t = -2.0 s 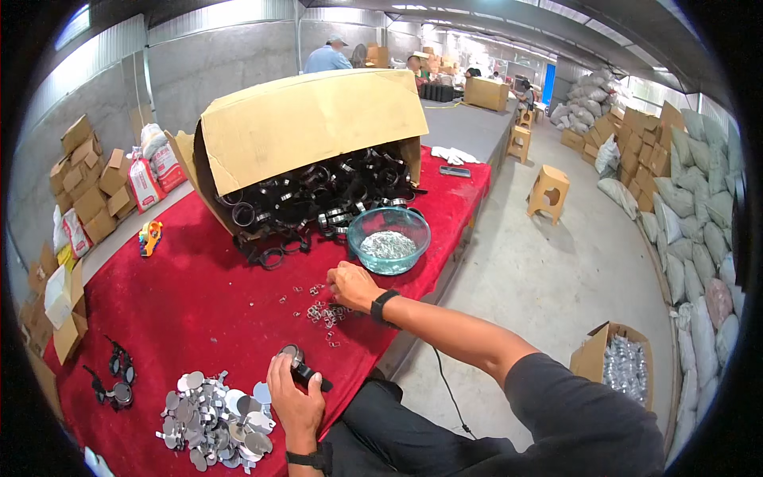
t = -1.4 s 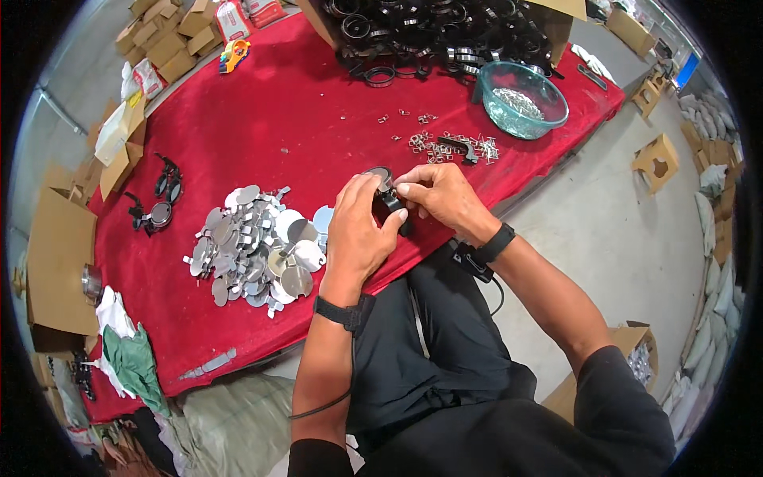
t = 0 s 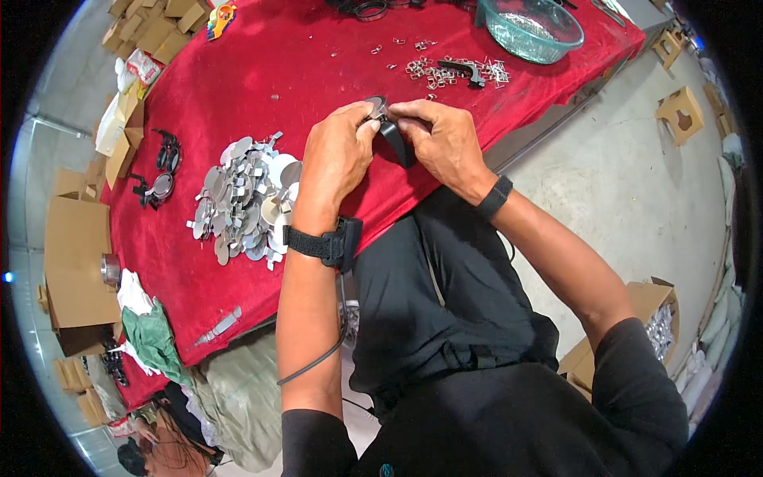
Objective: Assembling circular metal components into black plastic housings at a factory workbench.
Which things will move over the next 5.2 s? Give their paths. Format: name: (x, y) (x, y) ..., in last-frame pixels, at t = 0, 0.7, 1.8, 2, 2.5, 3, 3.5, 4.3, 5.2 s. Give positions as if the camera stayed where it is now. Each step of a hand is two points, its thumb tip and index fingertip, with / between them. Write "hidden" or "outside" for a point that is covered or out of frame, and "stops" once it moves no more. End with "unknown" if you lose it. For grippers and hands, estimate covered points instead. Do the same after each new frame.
black plastic housing with metal lid: (386, 125) (387, 128) (389, 126) (382, 129) (379, 136) (379, 139) (375, 141) (377, 129) (385, 127)
left hand: (374, 119)/(374, 106) (373, 128)/(370, 117) (376, 126)/(371, 110) (368, 127)/(361, 112) (366, 133)/(363, 115) (368, 133)/(365, 114) (365, 133)/(362, 114) (366, 134)/(365, 114) (403, 152)/(366, 109)
right hand: (403, 123)/(393, 109) (418, 126)/(409, 112) (512, 55)/(510, 49) (465, 72)/(461, 70) (391, 122)/(382, 123) (386, 119)/(376, 123) (385, 118)/(381, 119) (397, 139)/(380, 124) (460, 72)/(455, 63)

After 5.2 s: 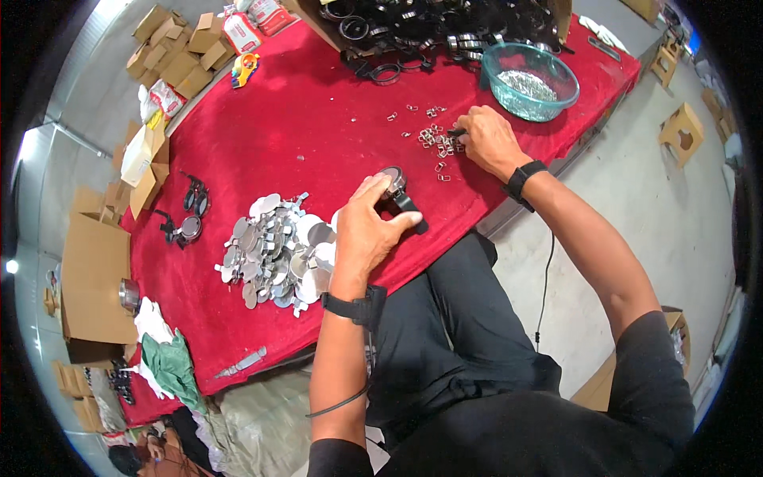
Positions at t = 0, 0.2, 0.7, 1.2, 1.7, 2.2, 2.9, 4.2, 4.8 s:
black plastic housing with metal lid: (399, 194) (400, 192) (405, 181) (400, 184) (406, 183) (227, 193) (187, 234) stops
black plastic ring housing: (384, 74) (384, 74) (384, 74) (384, 74) (384, 74) (384, 74) (376, 84) (388, 173) (412, 201)
round metal disc with tab: (315, 283) (315, 283) (315, 283) (315, 283) (315, 283) (315, 283) (315, 283) (321, 285) (300, 192)
black plastic handle tool: (457, 132) (444, 127) (417, 176) (418, 181) (455, 134) stops
left hand: (414, 217)/(382, 177) (418, 215)/(384, 178) (420, 199)/(399, 173) (417, 199)/(396, 176) (425, 202)/(383, 170) (418, 203)/(394, 186) (405, 199)/(358, 174) (411, 195)/(395, 167) (399, 191)/(391, 178)
right hand: (465, 137)/(461, 128) (455, 132)/(451, 124) (414, 183)/(426, 174) (410, 188)/(418, 181) (411, 199)/(420, 170) (241, 186)/(228, 161) (389, 82)/(385, 75) (324, 268)/(322, 263) (335, 190)/(335, 175)

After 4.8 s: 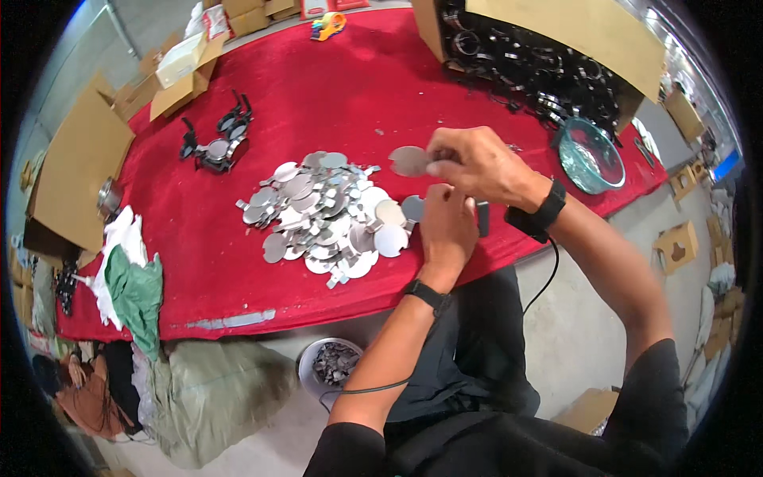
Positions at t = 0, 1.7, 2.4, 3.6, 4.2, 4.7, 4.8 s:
black plastic ring housing: (478, 215) (476, 189) (463, 192) (480, 197) (473, 207) (477, 197) (481, 196)
round metal disc with tab: (410, 161) (518, 183) (466, 181) (467, 184) (465, 182) (469, 182) (473, 182)
left hand: (469, 201)/(465, 187) (465, 198)/(448, 181) (466, 200)/(443, 177) (461, 201)/(455, 185) (481, 221)/(470, 183) (482, 226)/(468, 190) (484, 226)/(471, 191)
right hand: (434, 175)/(436, 162) (523, 194)/(524, 194) (485, 191)/(483, 186) (478, 172)/(487, 184) (468, 182)/(469, 199) (474, 133)/(467, 129) (475, 137)/(471, 135)

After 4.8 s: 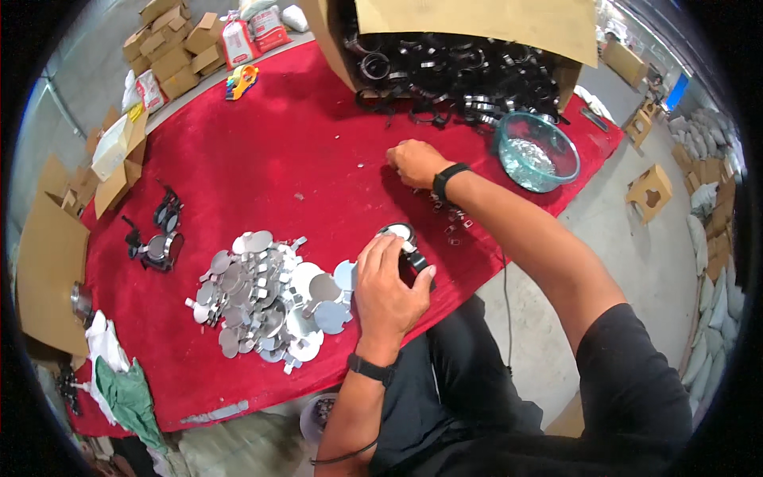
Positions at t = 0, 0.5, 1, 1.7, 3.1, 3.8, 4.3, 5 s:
left hand: (426, 271)/(401, 240) (415, 266)/(392, 237) (399, 248)/(392, 233) (395, 247)/(393, 233) (394, 251)/(388, 236) (384, 255)/(382, 238) stops
right hand: (401, 167)/(397, 165) (427, 227)/(421, 222) (415, 243)/(410, 237) (422, 262)/(412, 235) (503, 216)/(507, 211) (411, 247)/(399, 244) (406, 245)/(397, 244) (404, 242)/(393, 239)

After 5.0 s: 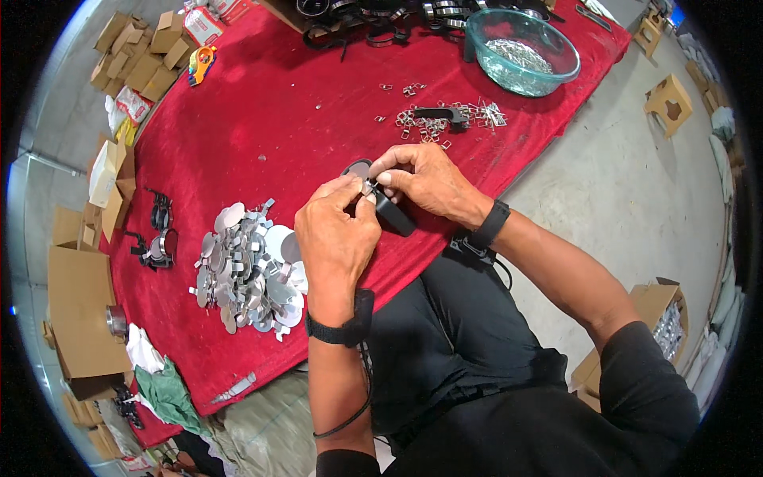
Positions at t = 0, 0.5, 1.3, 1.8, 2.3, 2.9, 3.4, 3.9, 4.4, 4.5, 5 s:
black plastic ring housing: (378, 197) (369, 203) (342, 226) (352, 215) (367, 195) (391, 174) (394, 168) (392, 173) (377, 186) (377, 186) (395, 173)
black plastic handle tool: (440, 114) (440, 114) (440, 114) (440, 114) (424, 113) (398, 164) (390, 172) hidden hidden hidden (460, 68)
left hand: (361, 197)/(357, 181) (360, 196)/(356, 178) (353, 206)/(349, 186) (360, 204)/(356, 183) (362, 194)/(354, 176) (407, 196)/(368, 173) (389, 190)/(376, 167) (394, 194)/(362, 166) (392, 218)/(355, 172) (393, 219)/(355, 172) (409, 209)/(359, 170)
right hand: (382, 178)/(370, 177) (376, 179)/(365, 177) (376, 186)/(369, 180) (395, 216)/(380, 190) (441, 116)/(442, 106) (410, 165)/(404, 157) (392, 182)/(408, 173) (404, 183)/(413, 180) (433, 75)/(437, 77) (436, 72)/(440, 72) (396, 156)/(406, 122)

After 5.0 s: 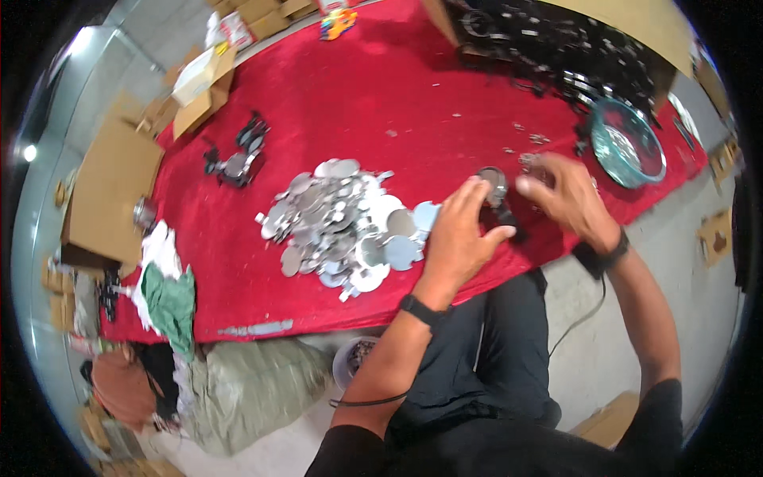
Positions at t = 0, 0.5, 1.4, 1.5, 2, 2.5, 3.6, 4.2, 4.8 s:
black plastic ring housing: (497, 199) (420, 136) (263, 125) stops
round metal disc with tab: (491, 184) (408, 138) hidden hidden hidden hidden hidden hidden hidden
round metal disc with tab: (426, 216) (426, 216) (439, 222) (441, 223) (448, 226) (456, 216) (456, 216) hidden hidden
black plastic ring housing: (528, 81) (528, 81) (528, 81) (528, 81) (528, 81) (531, 81) (502, 188) (493, 188) (500, 186)
left hand: (509, 233)/(484, 183) (495, 219)/(469, 180) (510, 243)/(510, 211) (510, 242)/(510, 210) (504, 242)/(500, 229) (510, 246)/(509, 232) (519, 232)/(519, 195) (523, 239)/(523, 195) (522, 237)/(527, 197)
right hand: (520, 186)/(532, 162) (420, 137)/(429, 132) (441, 229)/(418, 210) (440, 222)/(420, 203) (454, 215)/(446, 200) (556, 92)/(552, 87) (538, 195)/(538, 185) (432, 233)/(437, 230) (435, 227)/(439, 224)

